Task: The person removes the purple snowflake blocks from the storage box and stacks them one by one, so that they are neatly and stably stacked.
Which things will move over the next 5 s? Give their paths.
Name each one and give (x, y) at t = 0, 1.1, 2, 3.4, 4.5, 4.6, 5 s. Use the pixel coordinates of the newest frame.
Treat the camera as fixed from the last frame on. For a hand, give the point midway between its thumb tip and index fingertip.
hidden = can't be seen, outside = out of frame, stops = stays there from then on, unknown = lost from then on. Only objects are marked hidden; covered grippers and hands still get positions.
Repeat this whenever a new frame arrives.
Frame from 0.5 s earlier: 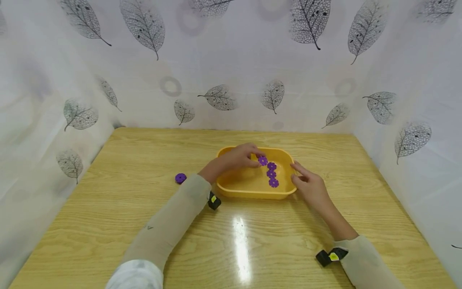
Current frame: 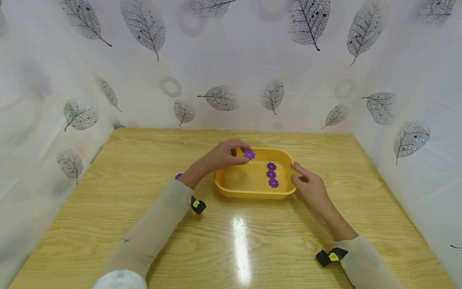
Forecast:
purple snowflake block: (250, 155) (184, 168) (178, 176) stops
left hand: (249, 157) (184, 169) (179, 176) (179, 178) (208, 161) (218, 160) (253, 166)

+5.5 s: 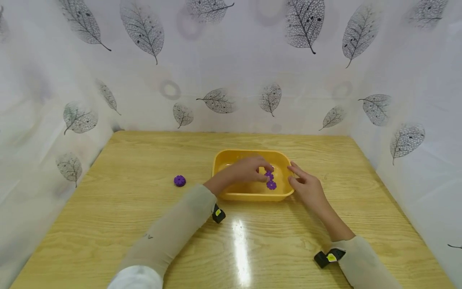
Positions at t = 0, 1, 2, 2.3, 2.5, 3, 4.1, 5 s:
purple snowflake block: (271, 185) (272, 186) (271, 189) (270, 189) (270, 187) (268, 182) (266, 180) (269, 169)
left hand: (270, 177) (271, 187) (272, 190) (272, 191) (272, 189) (271, 185) (270, 183) (271, 171)

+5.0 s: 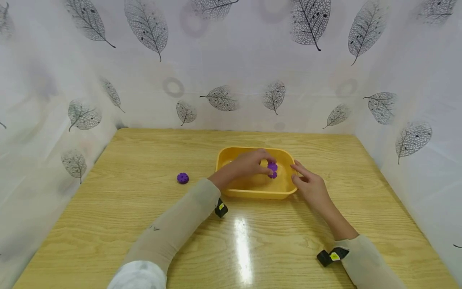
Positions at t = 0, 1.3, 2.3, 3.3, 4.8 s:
purple snowflake block: (272, 167) (211, 162) (180, 172) (181, 175) (182, 175)
left hand: (274, 169) (212, 163) (181, 173) (182, 176) (183, 171)

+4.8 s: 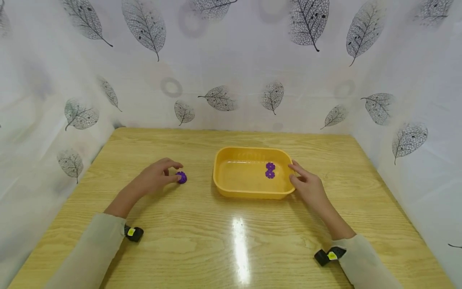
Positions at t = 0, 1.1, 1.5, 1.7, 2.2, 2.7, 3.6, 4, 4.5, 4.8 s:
left hand: (181, 172) (257, 161) (269, 169) (269, 172) (268, 176) (272, 178) stops

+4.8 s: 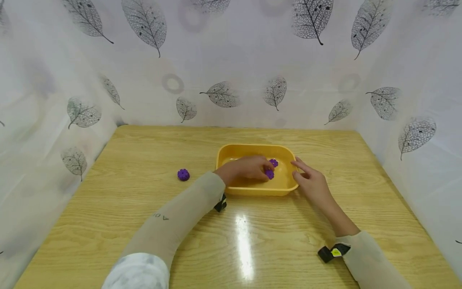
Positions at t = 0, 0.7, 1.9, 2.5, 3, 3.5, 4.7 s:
purple snowflake block: (269, 174) (272, 166) (232, 158) (191, 163) (181, 168) stops
left hand: (271, 177) (274, 168) (233, 160) (193, 164) (183, 170) stops

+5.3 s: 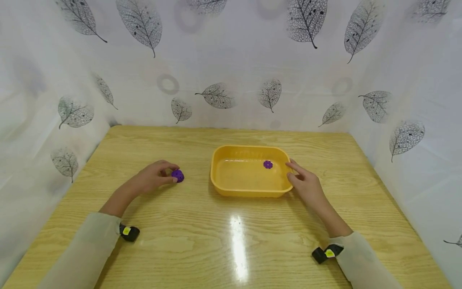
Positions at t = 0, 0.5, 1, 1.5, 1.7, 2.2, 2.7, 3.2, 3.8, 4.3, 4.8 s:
purple snowflake block: (268, 165) (268, 165) (268, 165) (268, 165) (268, 165) (268, 165) (269, 165) (266, 170) stops
left hand: (177, 174) (178, 172) (207, 158) (254, 159) (265, 162) (273, 164) (269, 171) stops

